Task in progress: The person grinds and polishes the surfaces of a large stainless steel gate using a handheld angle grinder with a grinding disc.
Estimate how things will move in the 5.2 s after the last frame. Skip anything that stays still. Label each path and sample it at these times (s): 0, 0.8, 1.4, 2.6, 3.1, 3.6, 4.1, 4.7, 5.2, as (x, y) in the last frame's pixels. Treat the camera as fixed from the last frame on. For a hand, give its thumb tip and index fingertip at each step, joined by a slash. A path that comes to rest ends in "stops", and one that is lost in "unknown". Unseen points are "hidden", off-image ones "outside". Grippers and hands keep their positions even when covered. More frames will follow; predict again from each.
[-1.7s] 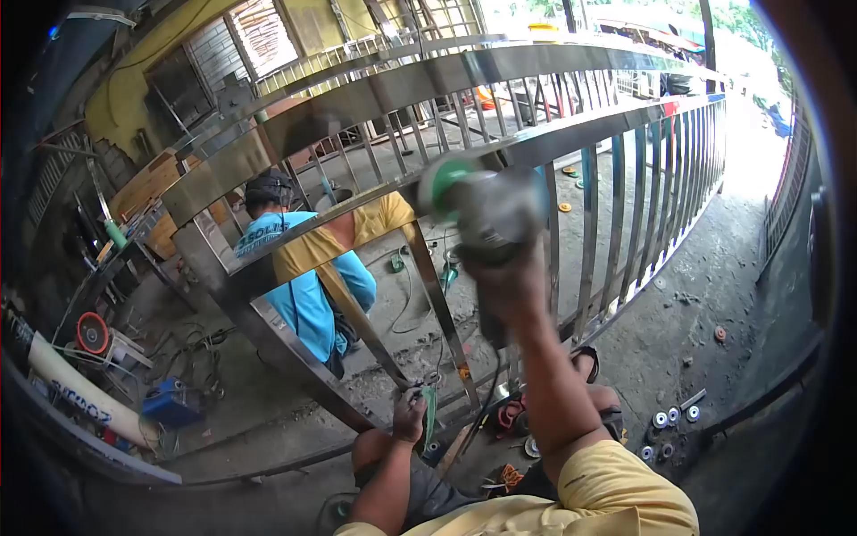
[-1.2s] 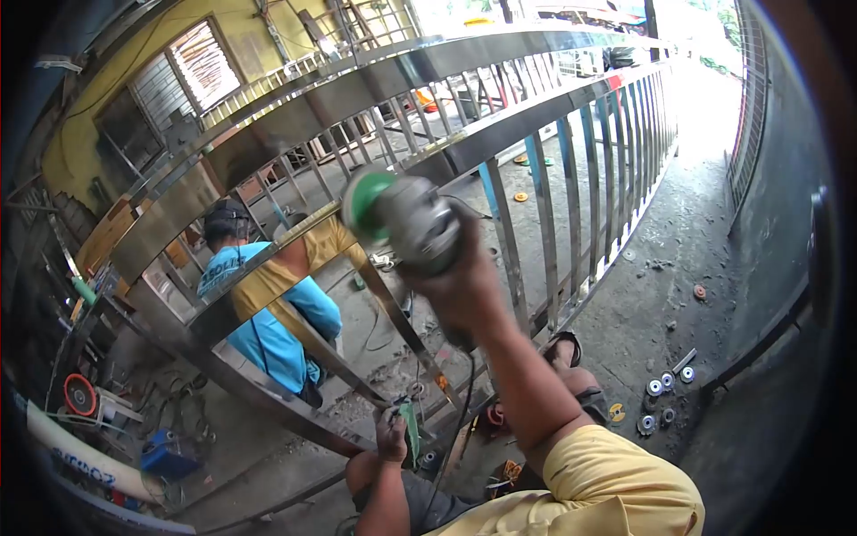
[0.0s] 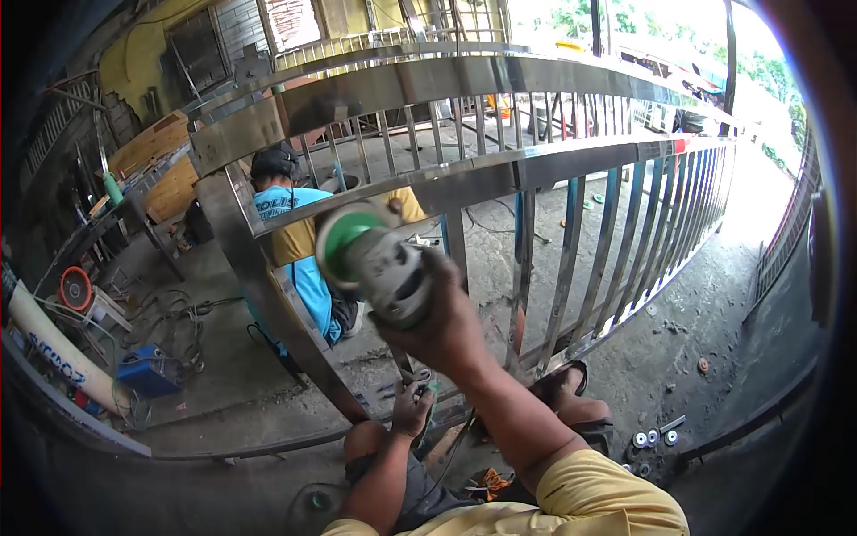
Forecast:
green angle grinder: (388, 279) (355, 288) (324, 357) (350, 390) (371, 441) (402, 452) (276, 345) (376, 426) (450, 452)
green polishing compound bar: (426, 418) (427, 392) (425, 408) (326, 481) (317, 481) (327, 479) (341, 479) (351, 483) (382, 472)
left hand: (434, 393)/(429, 384) (432, 396)/(423, 386) (431, 409)/(420, 393) (303, 476)/(310, 460) (281, 475)/(292, 465) (293, 470)/(300, 461) (307, 467)/(313, 459) (313, 468)/(324, 458) (345, 447)/(354, 442)
right hand: (381, 318)/(427, 248) (343, 331)/(385, 256) (335, 379)/(326, 327) (362, 410)/(349, 368) (383, 451)/(370, 423) (414, 467)/(403, 436) (294, 375)/(284, 309) (391, 444)/(388, 401) (435, 465)/(450, 420)

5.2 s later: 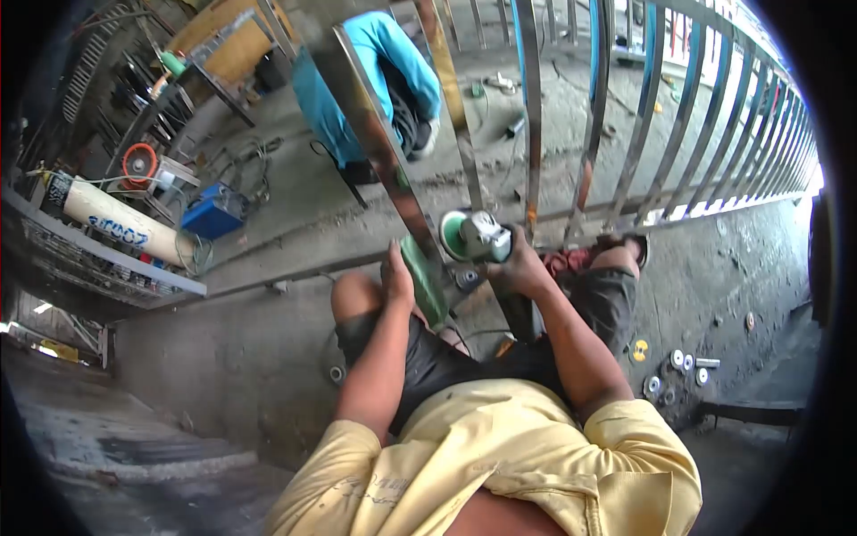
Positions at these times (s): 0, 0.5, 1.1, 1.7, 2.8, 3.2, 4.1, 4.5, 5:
green angle grinder: (498, 261) (512, 272) (503, 268) (519, 276) (595, 306) (602, 288) outside outside outside
green polishing compound bar: (423, 281) (449, 276) (461, 284) (469, 281) (494, 251) (491, 254) (459, 159) stops
left hand: (390, 243)/(402, 245) (417, 231)/(437, 235) (448, 233)/(446, 233) (465, 220)/(467, 235) (476, 204)/(482, 209) (475, 205)/(482, 212) (439, 103)/(455, 109) stops
right hand: (479, 271)/(504, 226) (497, 251)/(513, 233) (487, 261)/(515, 241) (504, 263)/(533, 247) (587, 306)/(618, 271) (601, 288)/(617, 252) outside outside outside

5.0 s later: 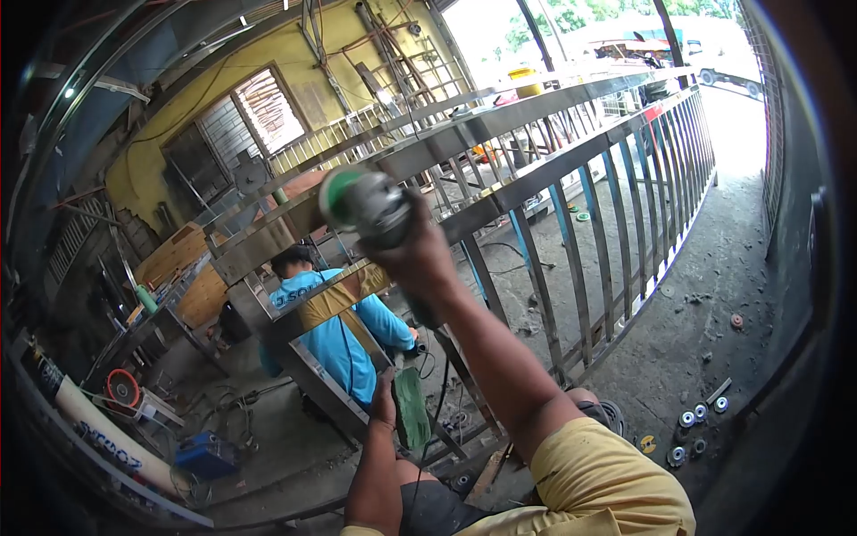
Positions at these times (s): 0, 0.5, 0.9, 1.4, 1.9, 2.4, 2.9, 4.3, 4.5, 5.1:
green angle grinder: (386, 225) (401, 215) (501, 170) (500, 179) (549, 123) (496, 129) (304, 222) (256, 266) (237, 283) (245, 302)
left hand: (386, 371)/(396, 367) (389, 370)/(399, 367) (391, 371)/(397, 368) (393, 373)/(398, 370) (392, 372)/(395, 366) (398, 371)/(398, 362) (401, 368)/(401, 362) stops
right hand: (366, 248)/(403, 195) (381, 236)/(422, 185) (482, 163)/(517, 143) (483, 190)/(508, 145) (532, 130)/(565, 96) (490, 149)/(511, 103) (317, 244)/(316, 201) (277, 287)/(259, 234) (259, 301)/(240, 249) (255, 324)/(253, 268)

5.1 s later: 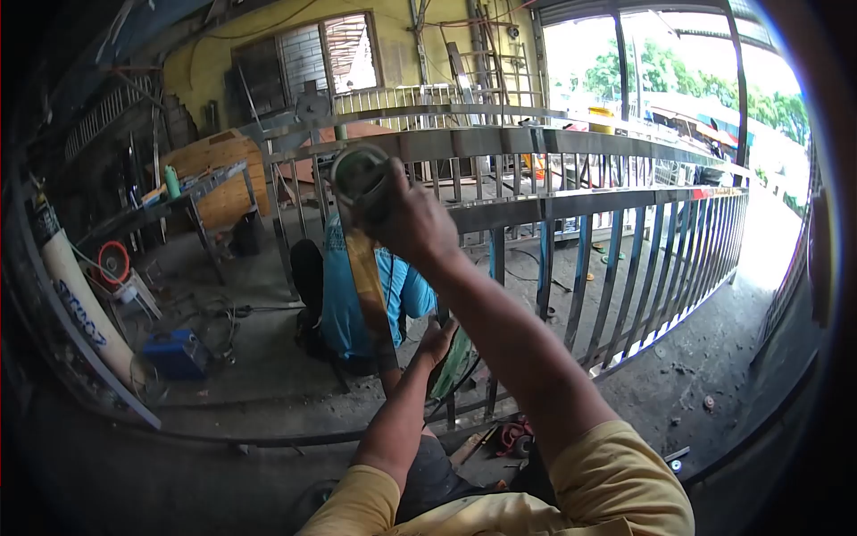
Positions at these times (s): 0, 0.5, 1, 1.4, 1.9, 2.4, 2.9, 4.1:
green angle grinder: (371, 190) (488, 185) (415, 172) (496, 180) (492, 153) (393, 172) (589, 170) (636, 177)
green polishing compound bar: (453, 364) (451, 362) (441, 370) (447, 363) (446, 364) (436, 379) (444, 365) (428, 368)
left hand: (457, 317)/(445, 310) (461, 318)/(445, 317) (457, 320)/(443, 311) (459, 317)/(440, 317) (457, 319)/(448, 321) (454, 328)/(445, 317) (455, 322)/(442, 321) (434, 327)/(431, 325)
right hand: (371, 215)/(395, 163) (465, 180)/(504, 150) (397, 196)/(439, 156) (473, 173)/(511, 154) (468, 160)/(514, 136) (384, 203)/(423, 152) (575, 163)/(606, 156) (628, 169)/(647, 163)

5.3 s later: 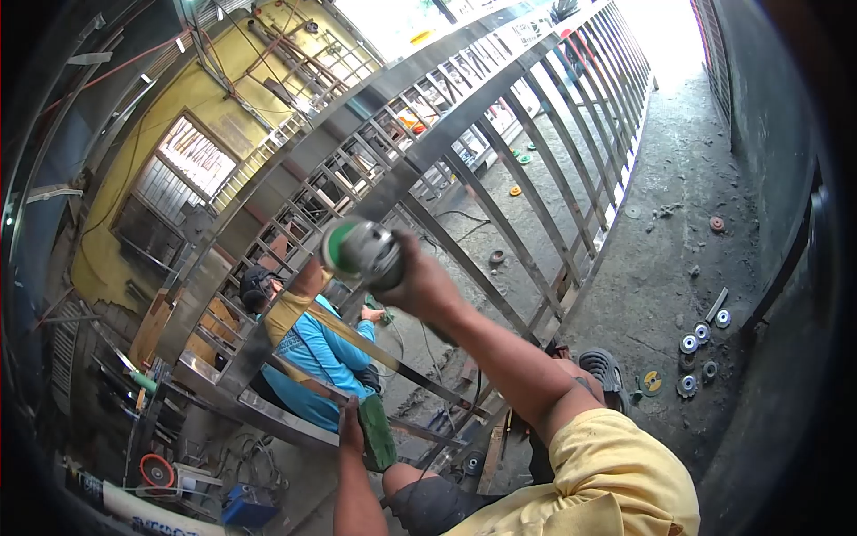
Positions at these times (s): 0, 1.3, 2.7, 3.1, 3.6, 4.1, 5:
green angle grinder: (378, 264) (399, 268) (381, 276) (377, 278) (394, 258) (435, 304) (476, 406)
green polishing compound bar: (376, 433) (388, 432) (387, 432) (391, 435) (394, 434) (402, 436) (452, 434)
left hand: (351, 400)/(354, 392) (361, 400)/(350, 387) (363, 401)/(351, 389) (368, 404)/(362, 396) (369, 403)/(362, 396) (379, 404)/(373, 404) (401, 402)/(406, 395)
right hand: (375, 292)/(393, 232) (413, 296)/(399, 237) (405, 295)/(378, 246) (403, 298)/(370, 250) (412, 286)/(391, 225) (448, 328)/(441, 275) (459, 416)/(477, 367)

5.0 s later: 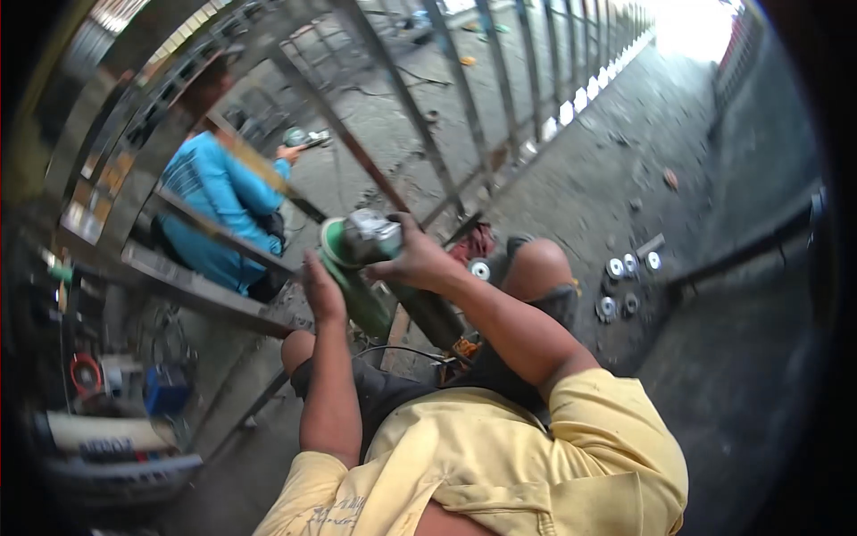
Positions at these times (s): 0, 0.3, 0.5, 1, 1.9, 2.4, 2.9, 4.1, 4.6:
green angle grinder: (391, 265) (403, 263) (408, 259) (485, 210) (536, 178) (526, 177) (536, 144) (584, 225) (576, 234)
green polishing compound bar: (359, 297) (342, 291) (342, 281) (414, 321) (496, 269) (498, 259) (501, 250) stops
left hand: (302, 252)/(310, 245) (304, 234)/(319, 231) (312, 220)/(336, 220) (433, 264)/(420, 271) (507, 220)/(487, 216) (524, 216)/(527, 206) (535, 205)/(507, 158) (279, 362)/(273, 371) (296, 321)/(294, 327)
right hand: (370, 275)/(397, 218) (376, 270)/(404, 217) (381, 265)/(412, 211) (471, 177)/(481, 161) (562, 140)/(536, 140) (549, 139)/(528, 137) (529, 154)/(518, 156) (584, 202)/(578, 206) (576, 210)/(569, 222)

